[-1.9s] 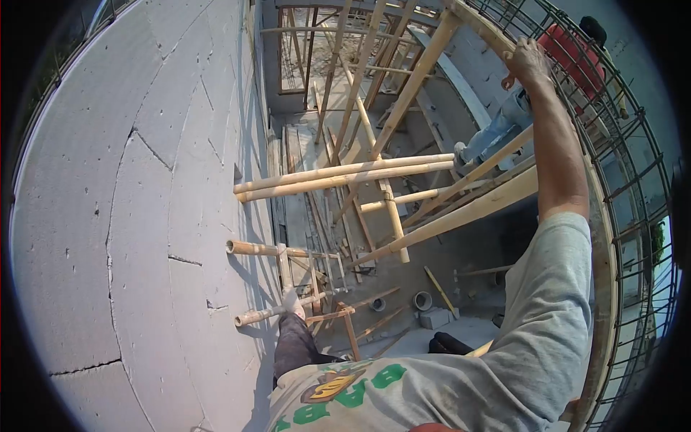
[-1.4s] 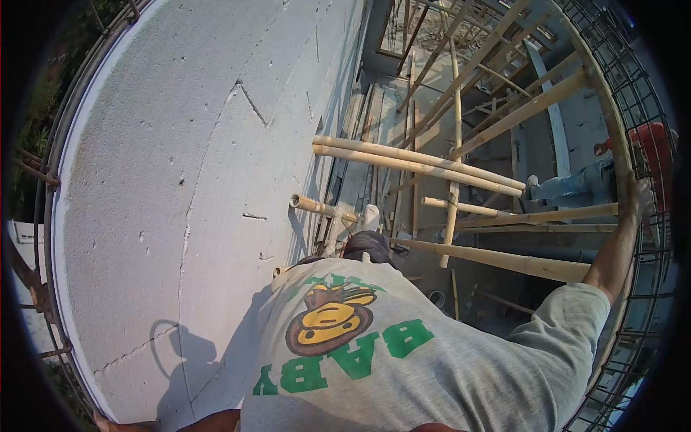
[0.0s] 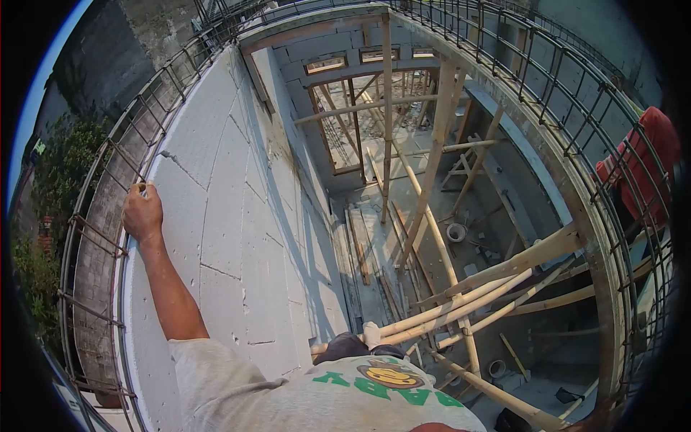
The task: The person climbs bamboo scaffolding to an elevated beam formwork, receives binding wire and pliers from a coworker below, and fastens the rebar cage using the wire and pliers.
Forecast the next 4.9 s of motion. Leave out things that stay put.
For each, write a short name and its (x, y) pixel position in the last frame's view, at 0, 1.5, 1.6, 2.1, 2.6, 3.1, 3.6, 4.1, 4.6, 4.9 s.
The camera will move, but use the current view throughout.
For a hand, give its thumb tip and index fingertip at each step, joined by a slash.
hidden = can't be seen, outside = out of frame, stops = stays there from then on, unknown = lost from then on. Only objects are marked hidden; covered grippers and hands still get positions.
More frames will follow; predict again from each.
left hand: (148, 184)/(143, 190) (155, 178)/(148, 187) (155, 178)/(148, 186) (154, 178)/(148, 186) (155, 176)/(149, 185) (155, 176)/(147, 184) (153, 175)/(143, 182) (430, 141)/(426, 135) (599, 162)/(591, 145) (593, 170)/(583, 163)
right hand: (609, 385)/(626, 387) (633, 253)/(640, 268) (633, 256)/(640, 270) (632, 255)/(638, 269) (631, 255)/(637, 268) (632, 256)/(637, 268) (630, 254)/(633, 268) (627, 259)/(631, 268) stops

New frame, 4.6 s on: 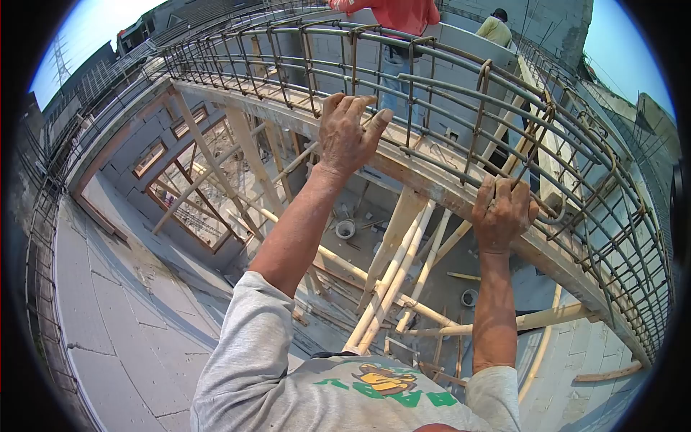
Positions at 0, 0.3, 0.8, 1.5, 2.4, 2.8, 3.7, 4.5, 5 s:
left hand: (387, 115)/(371, 104) (392, 122)/(381, 121) (383, 130)/(378, 125) (381, 136)/(372, 128) (380, 131)/(379, 131) (381, 131)/(379, 129) (381, 130)/(381, 128) (374, 123)/(369, 116) (384, 124)/(373, 118)
right hand: (488, 180)/(498, 184) (485, 180)/(496, 183) (485, 180)/(498, 181) (381, 327)/(393, 311) (398, 315)/(406, 315) (401, 312)/(409, 308) (399, 301)/(410, 292) (429, 328)/(439, 327) (595, 267)/(608, 268)

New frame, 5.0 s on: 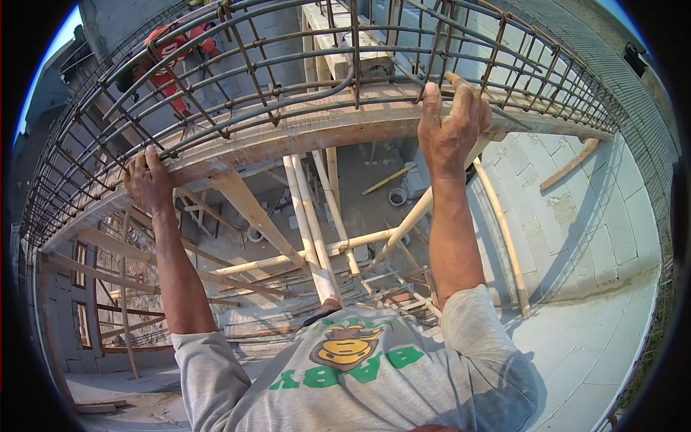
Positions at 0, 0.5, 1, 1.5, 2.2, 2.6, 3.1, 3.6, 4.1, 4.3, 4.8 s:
left hand: (151, 150)/(145, 151) (186, 168)/(156, 160) (194, 146)/(165, 98) (179, 116)/(172, 98) (208, 128)/(186, 94) (207, 118)/(182, 95) (198, 104)/(183, 97) (198, 103)/(181, 96) (198, 116)/(183, 95) (198, 115)/(184, 95) (196, 107)/(186, 91)
right hand: (433, 88)/(452, 78) (429, 84)/(440, 77) (430, 84)/(441, 75) (431, 82)/(442, 75) (431, 79)/(440, 78) (443, 70)/(440, 82) (446, 60)/(451, 64) (447, 60)/(456, 58) (459, 59)/(470, 54) (453, 57)/(465, 63) (448, 59)/(457, 64)

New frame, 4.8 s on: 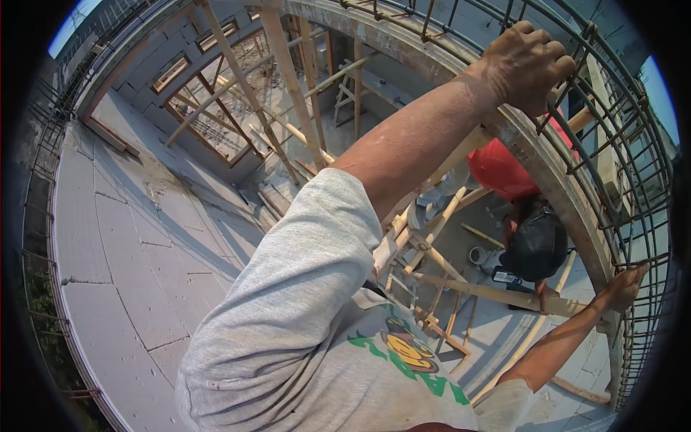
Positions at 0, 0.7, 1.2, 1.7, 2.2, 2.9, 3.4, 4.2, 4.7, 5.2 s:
left hand: (548, 87)/(558, 70) (554, 89)/(564, 71) (555, 79)/(554, 63) (545, 92)/(567, 73) (552, 109)/(554, 87) (554, 99)/(559, 79) (555, 92)/(564, 78) (544, 73)/(546, 53) (551, 86)/(551, 67) (545, 93)/(547, 83)
right hand: (643, 264)/(639, 267) (642, 259)/(628, 265) (644, 264)/(633, 267) (642, 262)/(630, 266) (631, 246)/(622, 253) (629, 264)/(623, 262) (636, 259)/(624, 264) (638, 259)/(623, 266) (636, 259)/(622, 268) (635, 254)/(627, 262)

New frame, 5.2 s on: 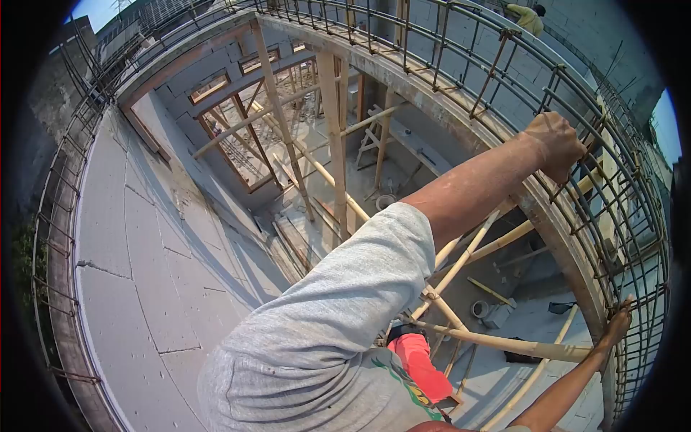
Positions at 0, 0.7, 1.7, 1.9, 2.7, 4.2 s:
left hand: (559, 171)/(562, 162) (554, 170)/(563, 163) (554, 171)/(563, 163) (555, 171)/(562, 164) (570, 171)/(574, 154) (560, 175)/(562, 160)

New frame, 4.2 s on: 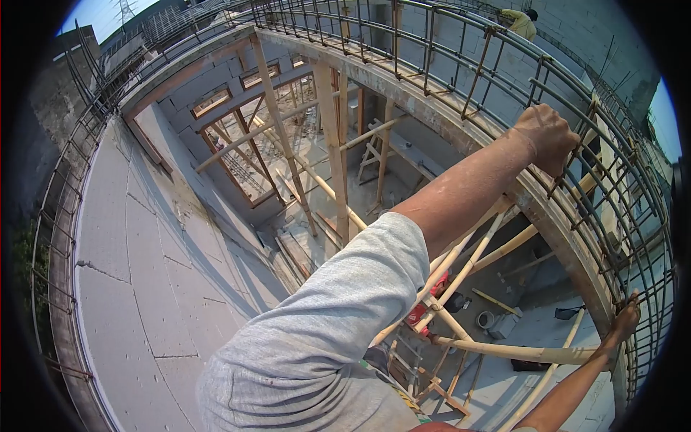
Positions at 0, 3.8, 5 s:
left hand: (555, 168)/(556, 152) (556, 147)/(558, 126) unknown

